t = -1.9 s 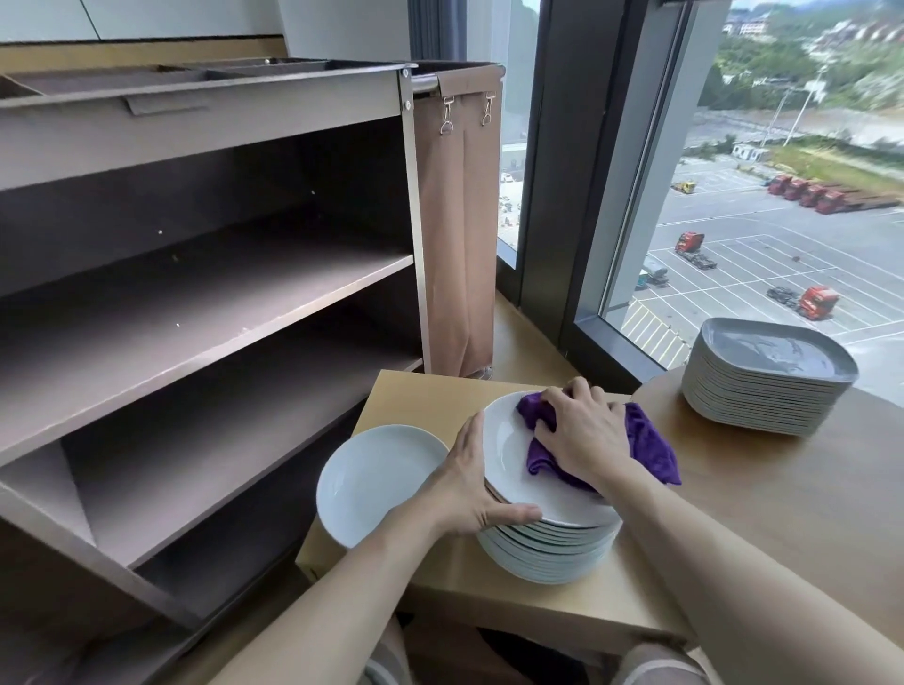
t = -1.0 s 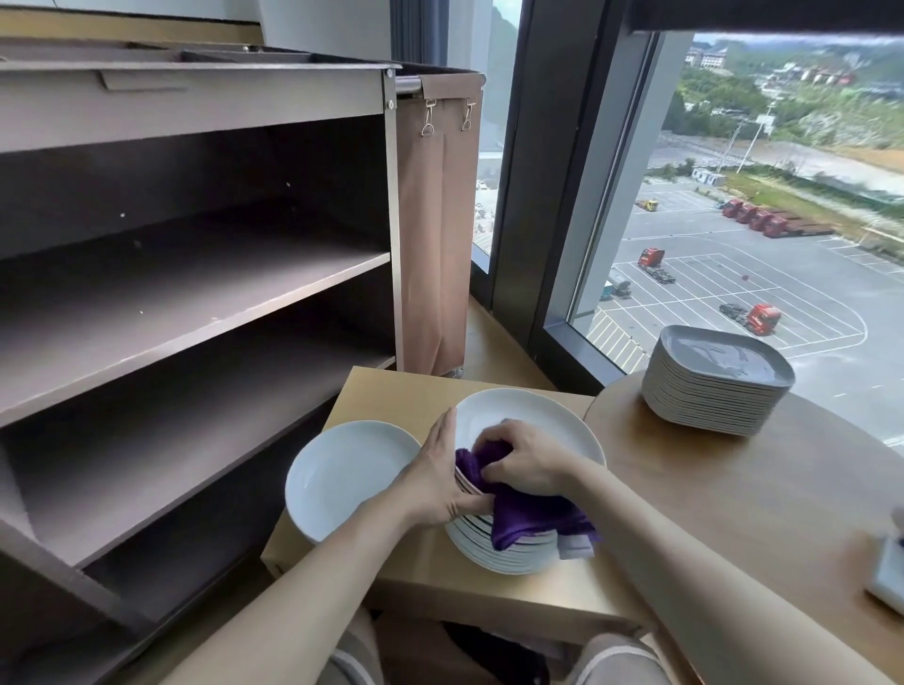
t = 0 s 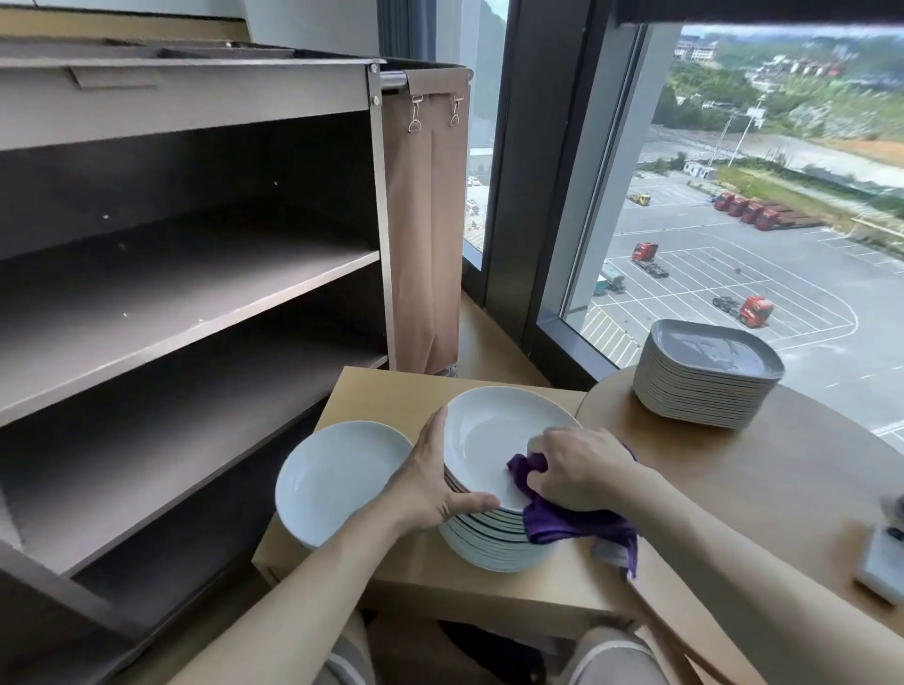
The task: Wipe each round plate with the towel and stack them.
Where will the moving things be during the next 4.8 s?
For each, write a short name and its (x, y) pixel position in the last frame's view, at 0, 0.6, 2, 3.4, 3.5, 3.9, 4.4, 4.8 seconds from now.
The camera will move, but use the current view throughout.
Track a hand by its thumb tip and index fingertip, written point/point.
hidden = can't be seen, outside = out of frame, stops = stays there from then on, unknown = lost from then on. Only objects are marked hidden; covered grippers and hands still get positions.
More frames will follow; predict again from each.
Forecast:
purple towel: (572, 511) (515, 474) (517, 479) (535, 467) (534, 467) (533, 467) (537, 479) (526, 489)
round white plate: (514, 448) (514, 448) (514, 448) (514, 448) (514, 448) (514, 448) (468, 444) (364, 429)
left hand: (506, 503)/(465, 402) (498, 500)/(446, 400) (497, 505)/(451, 400) (496, 493)/(451, 401) (493, 486)/(458, 406) (486, 503)/(459, 425) (451, 489)/(413, 433) (349, 469)/(310, 441)
right hand: (530, 467)/(544, 473) (464, 447)/(459, 435) (468, 452)/(458, 442) (501, 427)/(510, 431) (503, 424)/(510, 429) (509, 425)/(519, 427) (531, 429)/(532, 428) (515, 440)/(516, 436)

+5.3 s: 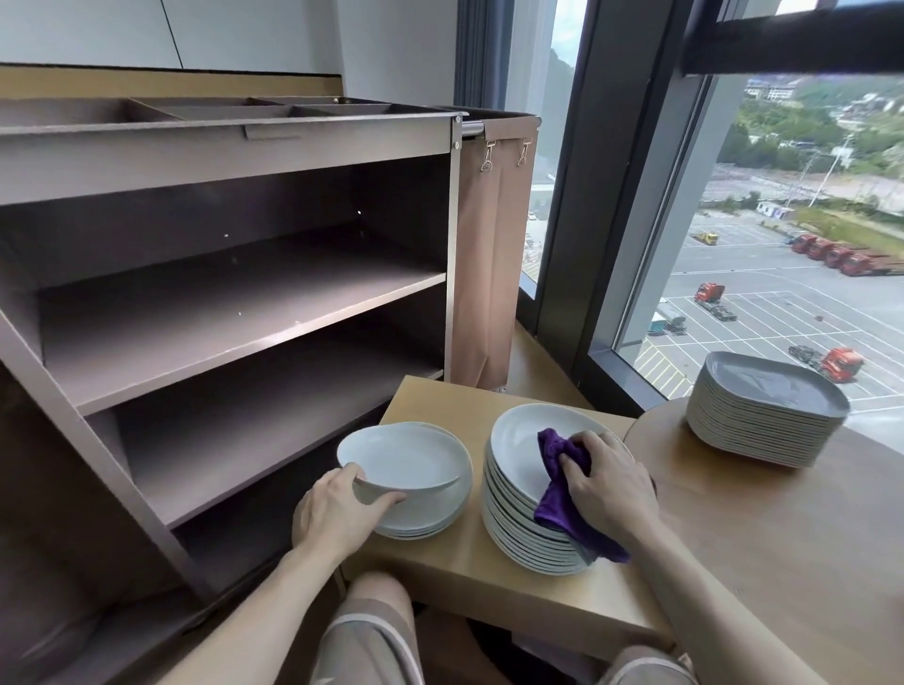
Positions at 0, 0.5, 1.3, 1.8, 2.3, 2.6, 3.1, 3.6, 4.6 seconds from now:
purple towel: (572, 494) (572, 496) (576, 509) (562, 506) (562, 459) (605, 459) (578, 518) (559, 482) (601, 513)
left hand: (402, 489)/(363, 488) (406, 515)/(369, 494) (525, 470)/(500, 421) (519, 472)/(505, 425) (520, 471)/(499, 425) (518, 472)/(500, 427) (526, 474)/(503, 429) stops
right hand: (566, 450)/(567, 451) (565, 450)/(566, 452) (559, 469)/(548, 458) (524, 462)/(513, 455) (515, 428)/(520, 418) (561, 429)/(568, 427) (554, 475)/(540, 470) (509, 452)/(508, 445) (564, 471)/(576, 470)

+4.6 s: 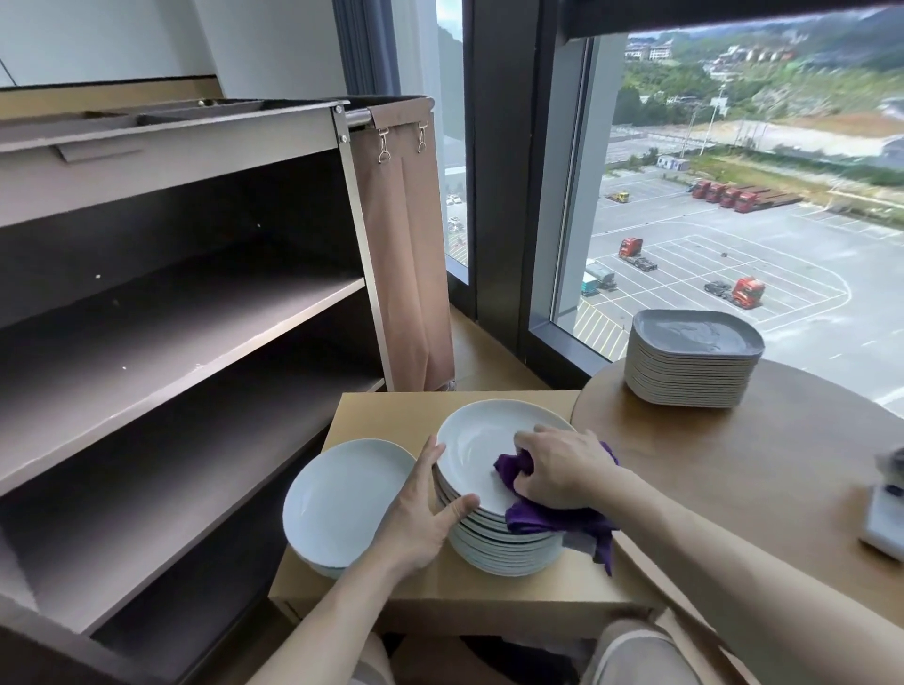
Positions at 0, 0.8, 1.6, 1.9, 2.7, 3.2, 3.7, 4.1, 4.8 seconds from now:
purple towel: (558, 506) (530, 446) (558, 501) (532, 470) (558, 468) (522, 492) (514, 457) (546, 449) (513, 492)
left hand: (478, 492)/(443, 435) (479, 493)/(438, 431) (479, 493)/(445, 440) (474, 491)/(441, 436) (479, 491)/(447, 439) (476, 490)/(444, 437) (457, 473)/(446, 437) (476, 504)/(446, 442) (475, 504)/(463, 497)
right hand: (514, 470)/(527, 466) (477, 421)/(485, 411) (507, 461)/(523, 455) (465, 450)/(483, 440) (516, 432)/(535, 430) (475, 467)/(492, 459) (453, 433)/(470, 426) (499, 417)/(515, 412) (496, 446)/(522, 451)

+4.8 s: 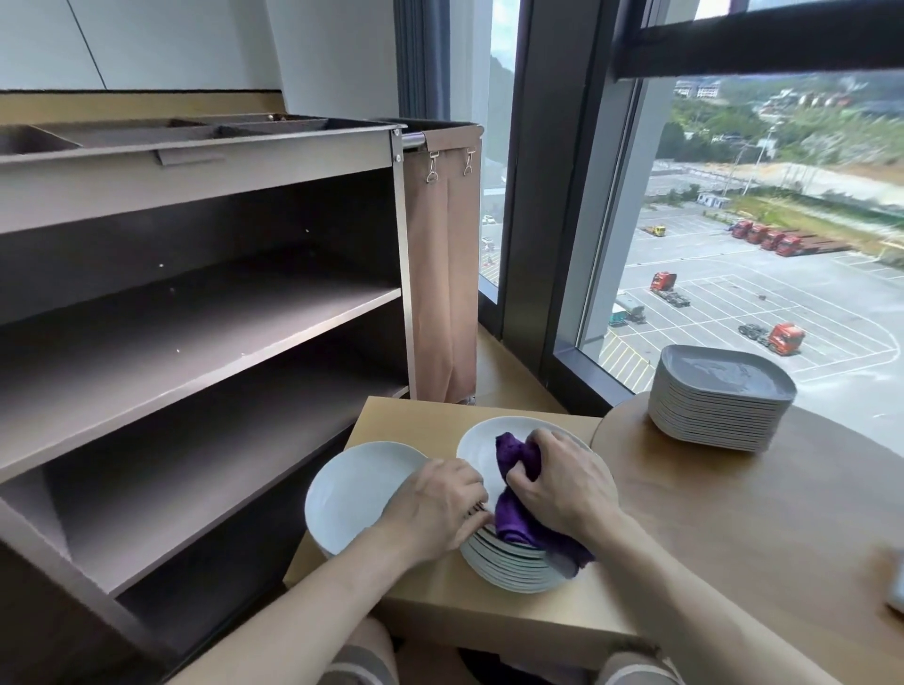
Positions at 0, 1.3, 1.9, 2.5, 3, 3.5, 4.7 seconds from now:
purple towel: (530, 506) (554, 529) (542, 526) (536, 529) (534, 530) (537, 531) (537, 516)
round white plate: (527, 472) (529, 465) (418, 421) (356, 481) (363, 499) (370, 498) (371, 497)
left hand: (491, 513)/(479, 506) (465, 485)/(474, 506) (370, 469)/(382, 473) (316, 574)/(331, 553) (341, 562)/(351, 558) (371, 548)/(373, 545) (485, 505)/(483, 454)
right hand: (517, 459)/(541, 467) (546, 478)/(558, 479) (534, 474)/(548, 475) (526, 476)/(543, 485) (524, 478)/(541, 488) (523, 479)/(542, 489) (492, 488)/(502, 469)

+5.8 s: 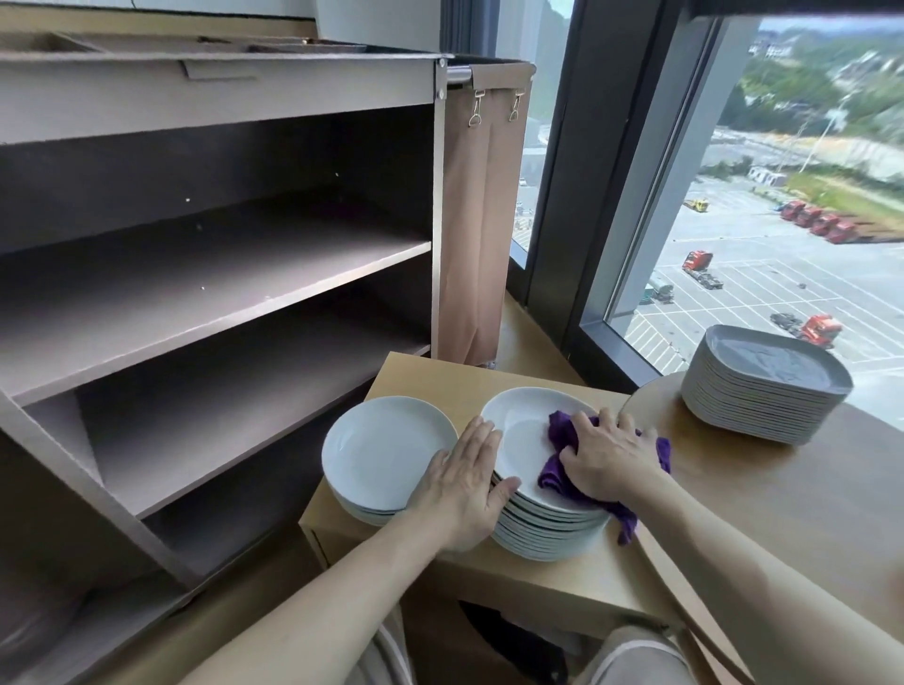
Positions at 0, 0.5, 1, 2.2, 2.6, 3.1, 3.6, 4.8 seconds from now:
purple towel: (596, 469) (569, 491) (534, 453) (532, 474) (581, 451) (614, 504) (537, 474) (572, 503)
left hand: (513, 475)/(495, 425) (520, 479)/(484, 407) stops
right hand: (565, 443)/(575, 427) (532, 471)/(530, 433) (500, 416)/(521, 392) (507, 436)/(509, 415) (550, 418)/(549, 396) (580, 475)/(576, 459) (510, 444)/(505, 430) (545, 471)/(535, 456)

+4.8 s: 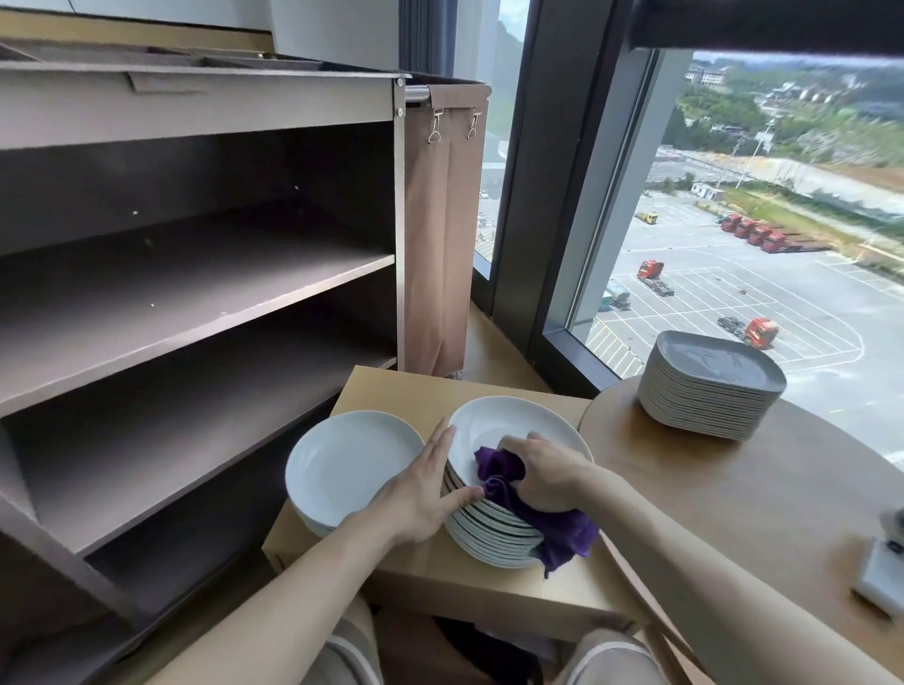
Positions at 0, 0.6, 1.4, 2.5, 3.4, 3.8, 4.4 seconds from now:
purple towel: (540, 508) (497, 465) (539, 490) (531, 485) (519, 478) (513, 461) (518, 500)
round white plate: (518, 453) (518, 453) (518, 453) (517, 453) (508, 443) (420, 422) (338, 468)
left hand: (485, 488)/(456, 419) (488, 488)/(457, 417) (485, 484)/(452, 416) (461, 462)/(452, 422) (455, 444)/(459, 395) (359, 430)/(363, 379) (287, 499)/(278, 453)
right hand: (513, 479)/(503, 464) (476, 430)/(477, 408) (527, 461)/(525, 444) (516, 452)/(522, 439) (506, 442)/(515, 429) (499, 424)/(509, 403) (506, 457)/(514, 444)

